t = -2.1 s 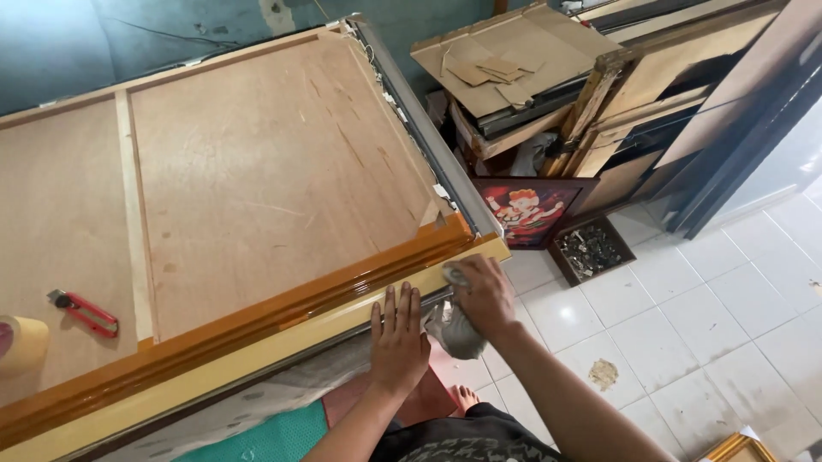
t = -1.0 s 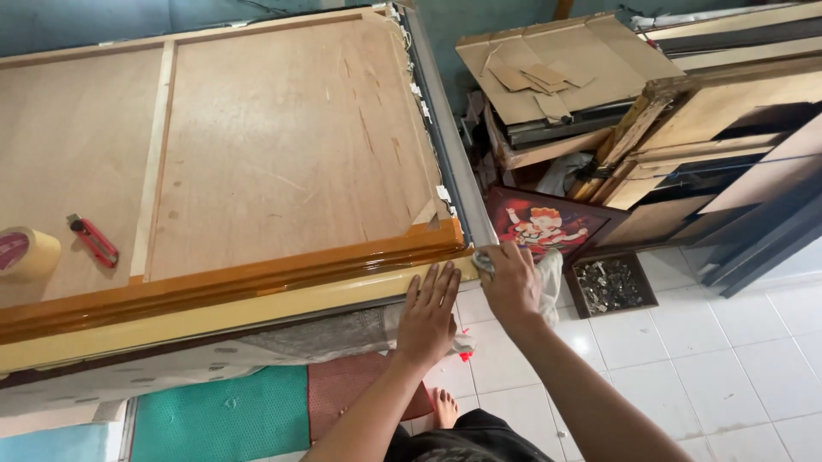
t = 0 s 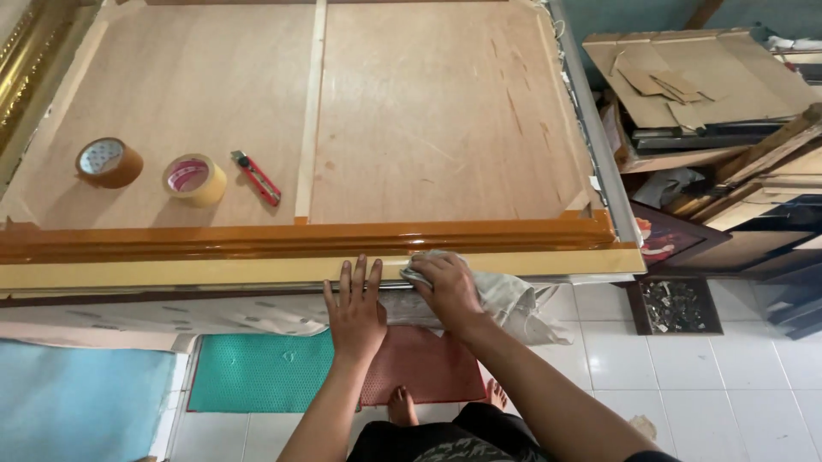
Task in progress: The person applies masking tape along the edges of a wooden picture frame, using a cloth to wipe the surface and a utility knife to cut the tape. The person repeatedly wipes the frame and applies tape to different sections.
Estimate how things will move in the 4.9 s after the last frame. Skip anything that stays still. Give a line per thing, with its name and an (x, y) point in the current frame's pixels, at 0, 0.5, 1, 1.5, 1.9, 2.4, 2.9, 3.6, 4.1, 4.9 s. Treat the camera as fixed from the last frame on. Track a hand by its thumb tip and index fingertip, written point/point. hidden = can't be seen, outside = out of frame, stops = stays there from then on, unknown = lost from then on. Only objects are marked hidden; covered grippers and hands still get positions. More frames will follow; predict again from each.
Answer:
grey cloth rag: (491, 293) (571, 297) (436, 284) (273, 282) (352, 296) (305, 287) (147, 283) (56, 290) outside outside
left hand: (374, 300)/(380, 261) (348, 309)/(348, 264) (287, 313)/(281, 268) (149, 312)/(131, 264) (142, 312)/(127, 265) (137, 310)/(121, 261) (7, 313)/outside outside outside outside
right hand: (409, 281)/(410, 267) (542, 280)/(545, 266) (365, 290)/(348, 278) (192, 292)/(178, 281) (299, 295)/(282, 278) (252, 292)/(228, 277) (85, 299)/(50, 283) (14, 299)/outside outside outside

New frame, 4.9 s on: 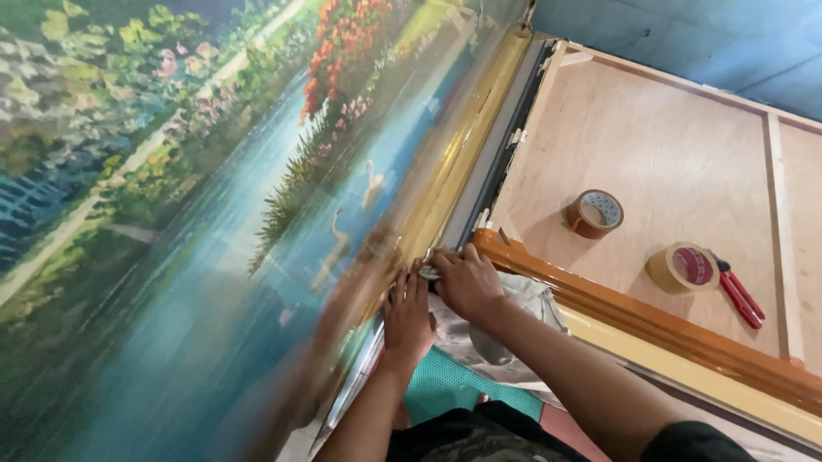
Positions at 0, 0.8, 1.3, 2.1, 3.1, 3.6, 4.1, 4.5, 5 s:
grey cloth rag: (520, 309) (525, 318) (522, 336) (536, 329) (566, 355) (683, 431) outside (820, 461) outside
left hand: (427, 317)/(423, 273) (434, 318)/(422, 266) (424, 320)/(421, 268) (426, 322)/(420, 271) (471, 328)/(478, 277) (567, 364)/(594, 321) (685, 424)/(724, 371) (705, 426)/(732, 376) outside
right hand: (439, 283)/(436, 265) (450, 292)/(446, 276) (454, 294)/(448, 285) (461, 297)/(448, 284) (502, 304)/(500, 278) (685, 373)/(692, 356) outside (759, 410)/(757, 386) outside

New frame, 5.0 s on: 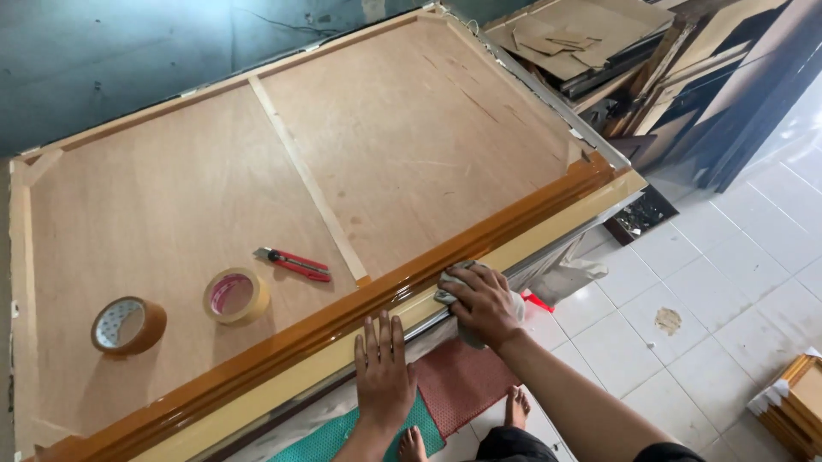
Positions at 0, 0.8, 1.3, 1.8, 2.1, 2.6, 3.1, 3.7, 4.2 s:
grey cloth rag: (496, 309) (628, 231) (648, 230) (564, 279) (443, 313) (356, 180) stops
brown tape roll: (128, 326) (128, 326) (128, 326) (128, 326) (128, 326) (134, 324) (262, 275) (421, 278) (549, 262)
left hand: (414, 363)/(396, 318) (575, 257)/(578, 217) (606, 235)/(625, 194) (526, 299)/(529, 256) (420, 353)/(409, 320) (161, 344)/(143, 332) (207, 306)/(202, 286) (407, 289)/(411, 289) (590, 266)/(573, 239)
right hand: (451, 300)/(442, 283) (604, 218)/(593, 205) (651, 185)/(642, 168) (544, 261)/(530, 250) (427, 246)/(424, 257) (414, 187)/(426, 194) (289, 308)/(292, 292) (449, 270)/(451, 279) (581, 231)/(595, 239)

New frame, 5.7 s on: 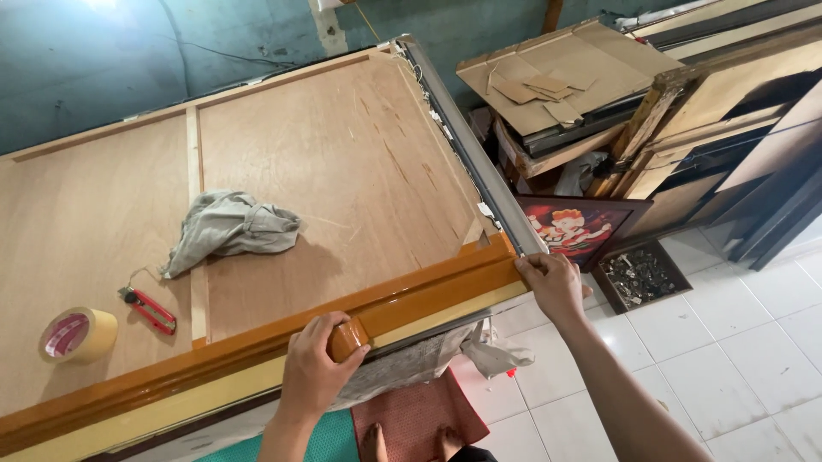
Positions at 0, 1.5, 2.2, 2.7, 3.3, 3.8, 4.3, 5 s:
brown tape roll: (344, 338) (348, 338) (349, 334) (347, 330) (347, 331) (345, 334) (208, 384) outside
left hand: (368, 350)/(348, 324) (371, 351)/(354, 324) (370, 346)/(352, 319) (369, 344)/(352, 316) (369, 345)/(352, 316) (366, 348)/(347, 319) (203, 407)/(200, 368) outside
right hand: (521, 261)/(522, 265) (524, 265)/(525, 267) (516, 256)/(522, 266) (513, 255)/(520, 268) (526, 241)/(523, 271) (513, 259)/(523, 273) (512, 266)/(525, 270) (176, 398)/(203, 382)

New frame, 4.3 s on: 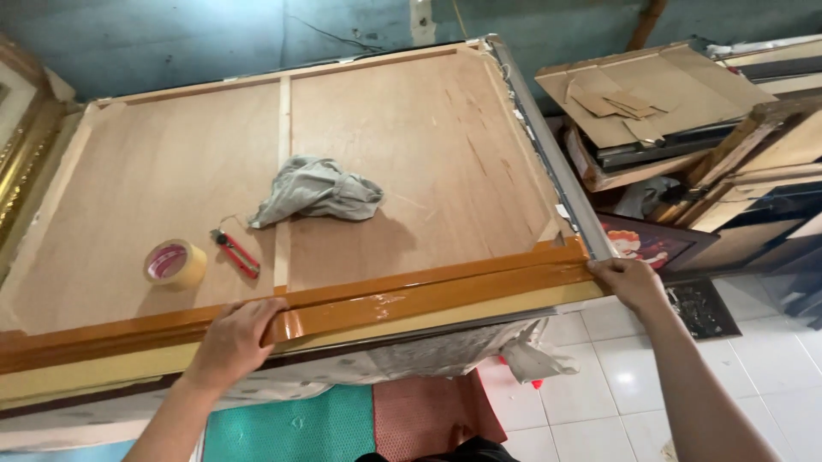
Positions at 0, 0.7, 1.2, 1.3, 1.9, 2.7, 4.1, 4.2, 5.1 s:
brown tape roll: (280, 325) (9, 389) outside outside outside outside outside outside outside
red utility knife: (236, 254) (236, 254) (236, 254) (236, 254) (236, 254) (236, 254) (223, 240) (227, 241) outside
left hand: (279, 343)/(284, 306) outside outside outside outside outside outside stops
right hand: (586, 263)/(594, 271) (271, 325)/(292, 316) (89, 346)/(98, 350) (39, 351)/(51, 355) outside outside (194, 260)/(215, 235) (195, 259)/(223, 251) outside

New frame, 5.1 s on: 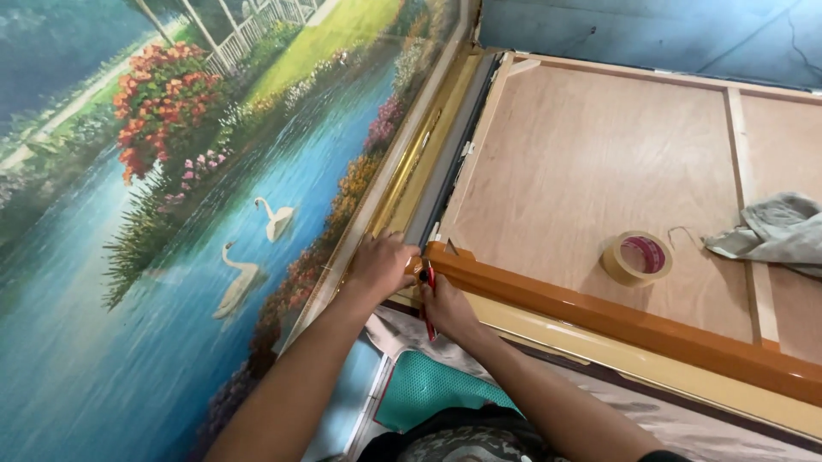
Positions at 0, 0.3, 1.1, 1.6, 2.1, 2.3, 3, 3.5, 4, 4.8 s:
grey cloth rag: (778, 235) (778, 235) (778, 235) (807, 242) (787, 295) (719, 348) (585, 305) (586, 302) (587, 299) (588, 310)
brown tape roll: (407, 267) (408, 266) (475, 205) (524, 201) stops
red utility knife: (429, 295) (424, 293) (527, 241) (541, 251) stops
left hand: (412, 280)/(416, 256) (412, 279)/(417, 256) (489, 221)/(472, 208) (613, 214)/(612, 176) (796, 274)/(797, 277) (618, 345)/(617, 342) (411, 317)/(411, 320) (414, 285)/(412, 285) (414, 279)/(412, 278) (407, 276)/(391, 257)
right hand: (417, 285)/(425, 293) (408, 285)/(416, 291) (525, 242)/(532, 231) outside outside/(817, 271) (683, 316)/(700, 304) (495, 305)/(487, 286) (499, 302)/(488, 285) (498, 296)/(487, 280) (496, 311)/(486, 294)

